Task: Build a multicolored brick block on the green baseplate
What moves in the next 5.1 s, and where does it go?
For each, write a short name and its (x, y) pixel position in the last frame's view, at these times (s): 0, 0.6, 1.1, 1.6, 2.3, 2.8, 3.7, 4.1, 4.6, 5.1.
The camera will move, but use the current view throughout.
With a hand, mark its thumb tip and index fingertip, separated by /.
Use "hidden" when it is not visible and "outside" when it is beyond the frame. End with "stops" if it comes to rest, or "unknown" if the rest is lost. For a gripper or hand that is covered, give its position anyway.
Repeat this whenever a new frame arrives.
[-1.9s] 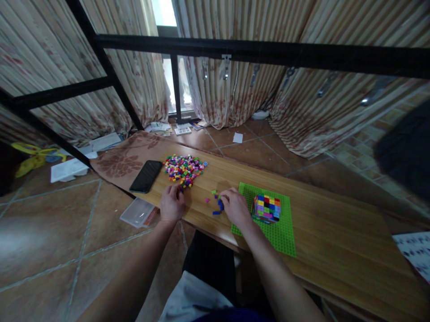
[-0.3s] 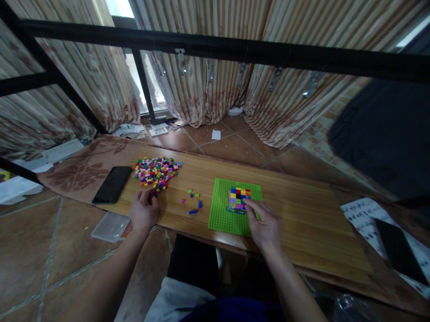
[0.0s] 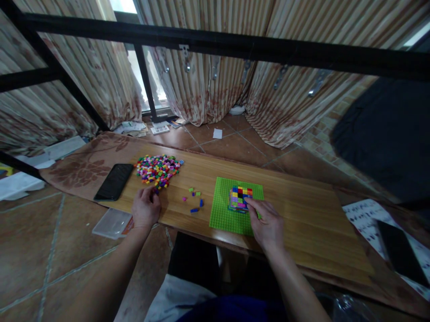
blue brick: (202, 203) (202, 203) (202, 203) (202, 203) (202, 203) (202, 203) (208, 211) stops
right hand: (251, 207)/(242, 200) (253, 213)/(242, 200) (251, 214)/(247, 201) (247, 213)/(245, 203) (213, 238)/(205, 230) (207, 215)/(201, 210) (209, 216)/(204, 208) (205, 216)/(200, 206) (192, 213)/(189, 215) (201, 212)/(193, 210)

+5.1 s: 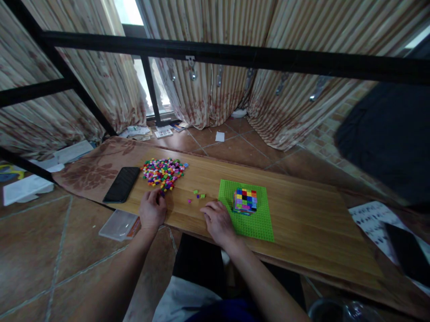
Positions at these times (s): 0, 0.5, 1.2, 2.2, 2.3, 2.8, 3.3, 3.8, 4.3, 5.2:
blue brick: (210, 214) (210, 214) (207, 212) (261, 208) (256, 206) (258, 208) (257, 206) (255, 207) stops
blue brick: (204, 213) (206, 213) (205, 213) (258, 207) (254, 206) (255, 208) (254, 206) stops
right hand: (206, 214)/(198, 212) (213, 220)/(207, 206) (207, 218)/(203, 207) (259, 212)/(255, 204) (256, 210)/(253, 202) (257, 211)/(253, 204) (258, 209)/(254, 206) (261, 209)/(254, 212) (255, 208)/(251, 203) (257, 215)/(250, 203)

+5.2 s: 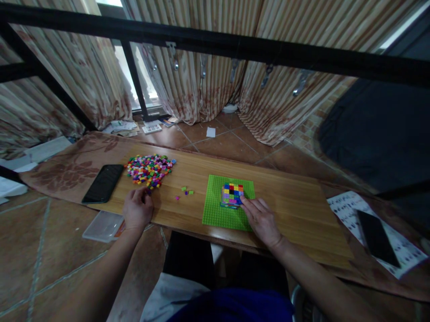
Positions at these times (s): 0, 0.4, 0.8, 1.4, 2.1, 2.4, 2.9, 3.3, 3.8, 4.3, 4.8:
pink brick: (177, 198) (177, 198) (177, 198) (177, 198) (191, 204) (199, 209) (220, 219) (234, 223) (244, 230) (246, 207) (243, 207)
left hand: (147, 195)/(147, 188) (147, 195)/(147, 188) (148, 195)/(148, 189) (159, 199)/(160, 192) (182, 201)/(182, 196) (182, 202)/(186, 200) (220, 216)/(212, 199) (226, 219)/(220, 198) (234, 228)/(236, 205) (225, 220)/(229, 203) (227, 219)/(233, 200)
right hand: (243, 209)/(237, 198) (249, 208)/(247, 195) (266, 221)/(260, 215) (270, 218)/(266, 213) (270, 218)/(266, 214) (271, 219)/(266, 213) (271, 218)/(266, 214) (264, 221)/(257, 215) (239, 226)/(233, 226) (243, 204)/(237, 203) (239, 204)/(234, 203)

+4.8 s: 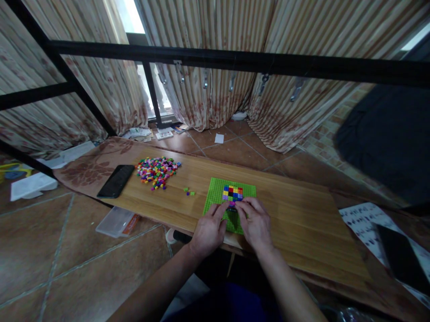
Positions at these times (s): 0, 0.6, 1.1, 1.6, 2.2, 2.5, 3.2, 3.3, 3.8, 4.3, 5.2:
green baseplate with multicolored brick block: (232, 202) (232, 202) (232, 202) (232, 202) (232, 202) (232, 202) (232, 202) (232, 202) (232, 202) (253, 205) (254, 207)
pile of small multicolored bricks: (158, 170) (158, 170) (158, 170) (158, 170) (158, 170) (155, 171) (149, 171) (150, 171) (145, 168) (151, 169) (151, 169)
left hand: (225, 221)/(231, 202) (227, 223)/(235, 204) (228, 219)/(236, 202) (230, 216)/(236, 201) (196, 194)/(201, 188) (180, 182)/(185, 179) (182, 170)/(185, 166) (186, 168)/(188, 166) (174, 165)/(173, 164) (238, 187)/(242, 183) (237, 183)/(241, 182)
right hand: (237, 206)/(233, 205) (247, 212)/(246, 199) (249, 210)/(245, 200) (239, 208)/(238, 190) (229, 203)/(234, 184) (231, 205)/(238, 186) (245, 210)/(251, 191) (244, 210)/(251, 191) (244, 210)/(252, 186) (272, 197)/(262, 187) (268, 192)/(258, 184)

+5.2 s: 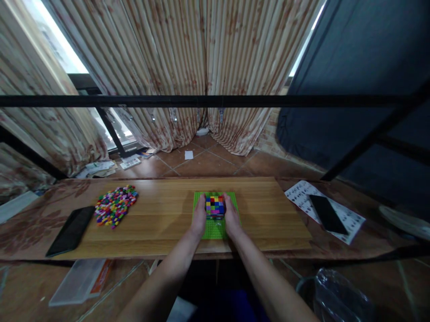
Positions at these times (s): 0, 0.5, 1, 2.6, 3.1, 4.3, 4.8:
green baseplate with multicolored brick block: (215, 212) (215, 213) (217, 223) (196, 211) (206, 218) hidden hidden
right hand: (228, 196)/(222, 191) (225, 197)/(219, 191) (253, 221)/(244, 210) (243, 271)/(237, 266) (241, 275)/(231, 268) unknown

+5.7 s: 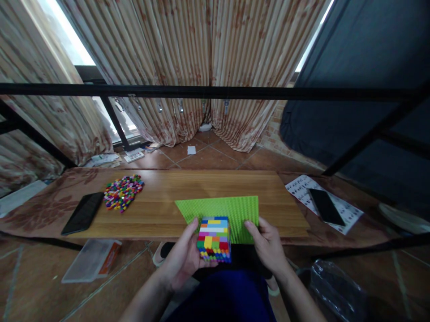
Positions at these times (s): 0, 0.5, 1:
green baseplate with multicolored brick block: (217, 225) (204, 210) (200, 203)
left hand: (202, 222)/(220, 232) (184, 229)/(188, 228) (193, 234)/(192, 233)
right hand: (244, 222)/(237, 218) (219, 200)/(218, 206) (245, 206)/(244, 203)

